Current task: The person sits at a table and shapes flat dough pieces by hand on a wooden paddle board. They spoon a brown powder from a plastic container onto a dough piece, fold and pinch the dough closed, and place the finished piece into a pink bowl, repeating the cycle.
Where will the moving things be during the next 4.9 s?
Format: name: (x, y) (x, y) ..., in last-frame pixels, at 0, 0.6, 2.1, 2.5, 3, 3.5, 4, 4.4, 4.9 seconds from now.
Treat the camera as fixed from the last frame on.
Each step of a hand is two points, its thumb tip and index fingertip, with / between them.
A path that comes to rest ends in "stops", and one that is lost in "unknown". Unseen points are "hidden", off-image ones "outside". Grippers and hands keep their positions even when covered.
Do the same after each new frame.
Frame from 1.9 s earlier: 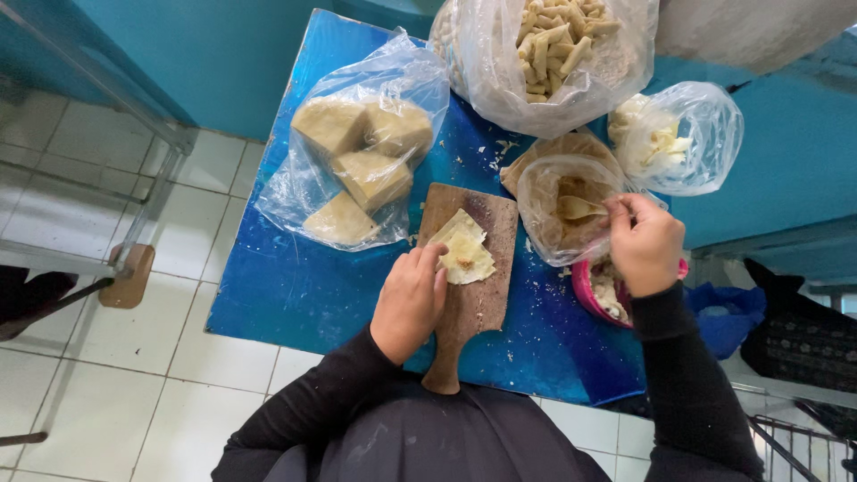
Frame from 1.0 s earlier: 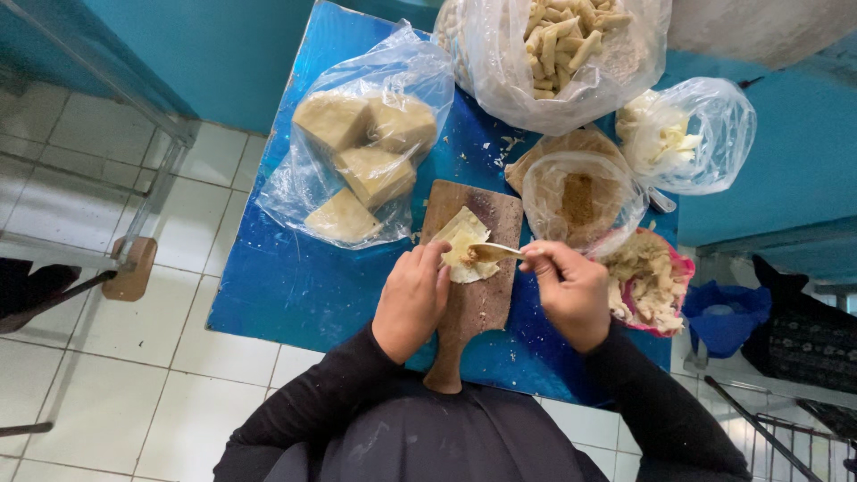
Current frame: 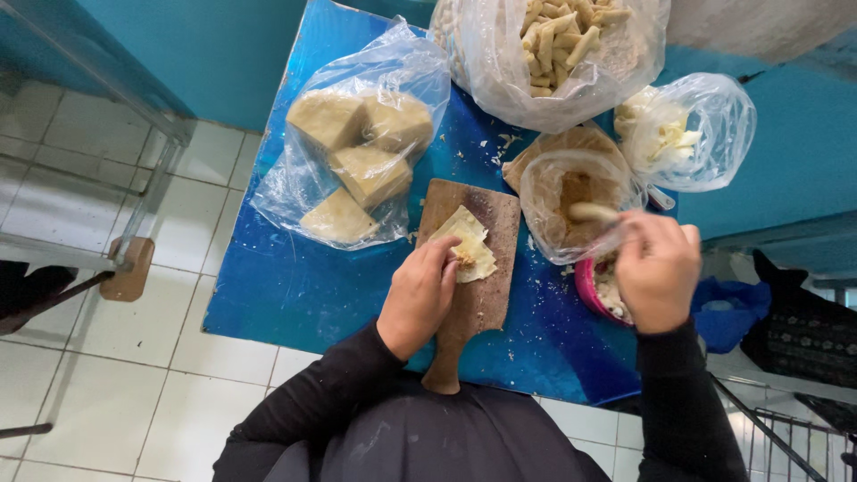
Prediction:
thin pale dough wrapper: (465, 245) (465, 245) (463, 232) (463, 230) (465, 232) (465, 234) (464, 233) stops
left hand: (454, 263)/(456, 240) (457, 271)/(461, 240) (456, 264)/(455, 257) (449, 261)/(455, 253) (458, 262)/(455, 256) (453, 258)/(453, 254) (447, 263)/(454, 254) (445, 256)/(452, 246) (442, 248)/(451, 233)
right hand: (630, 223)/(624, 217) (488, 265)/(492, 259) (472, 256)/(477, 255) (483, 258)/(474, 250) (475, 257)/(475, 252) (476, 253)/(478, 250) (474, 259)/(474, 251) (480, 247)/(472, 240) (483, 247)/(462, 231)

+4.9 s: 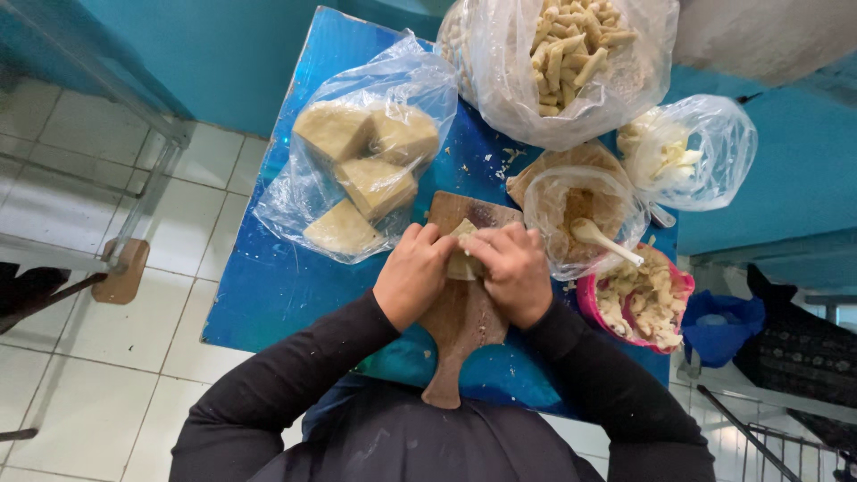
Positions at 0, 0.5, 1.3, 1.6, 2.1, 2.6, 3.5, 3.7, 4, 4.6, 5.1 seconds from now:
cream plastic spoon: (605, 242) (605, 242) (600, 235) (597, 226) (594, 216) (606, 218) (488, 251) (491, 250) (569, 239) (599, 241) (599, 241)
thin pale dough wrapper: (465, 237) (477, 222) hidden hidden hidden hidden hidden hidden hidden hidden hidden
thin pale dough wrapper: (462, 268) (462, 268) (462, 268) (462, 268) (462, 268) (467, 254) (469, 254) (470, 254) (473, 254) (477, 253) (471, 247)
left hand: (442, 258)/(452, 243) (456, 244)/(454, 222) (556, 113)/(563, 25) (481, 204)/(472, 193) (442, 259)/(416, 268) (436, 258)/(426, 253) (447, 258)/(450, 236) (449, 257)/(453, 234) (456, 253)/(462, 230) (463, 264)/(472, 239) (461, 268)/(470, 249)
right hand: (483, 258)/(463, 242) (495, 227)/(492, 207) (594, 250)/(610, 223) (600, 235)/(603, 218) (609, 206)/(610, 204) (642, 210)/(632, 212) (524, 269)/(512, 257) (528, 261)/(520, 251) (613, 240)/(603, 239) (502, 264)/(503, 253) (486, 266)/(489, 260)

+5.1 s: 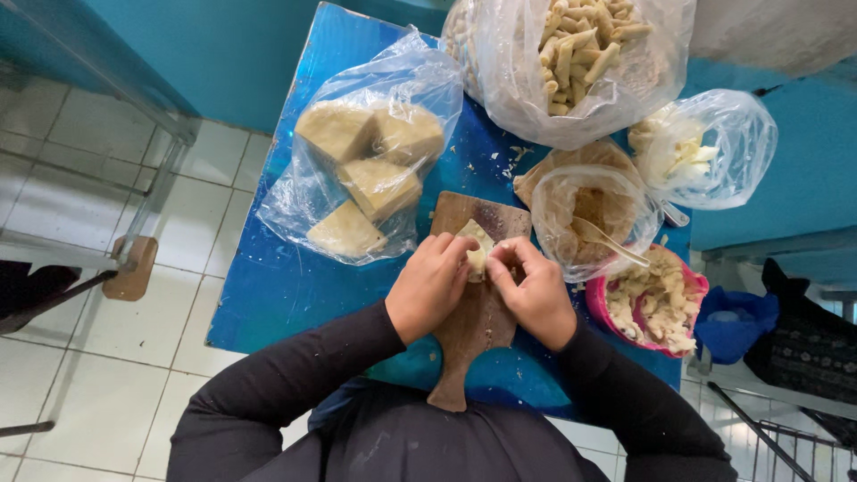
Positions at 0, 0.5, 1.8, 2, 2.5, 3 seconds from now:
left hand: (467, 266)/(476, 247) (455, 279)/(468, 267) (466, 257)/(463, 250) (457, 256)/(465, 248) stops
right hand: (493, 264)/(496, 259) (487, 268)/(485, 259) (480, 254)/(488, 251) (484, 253)/(485, 248) stops

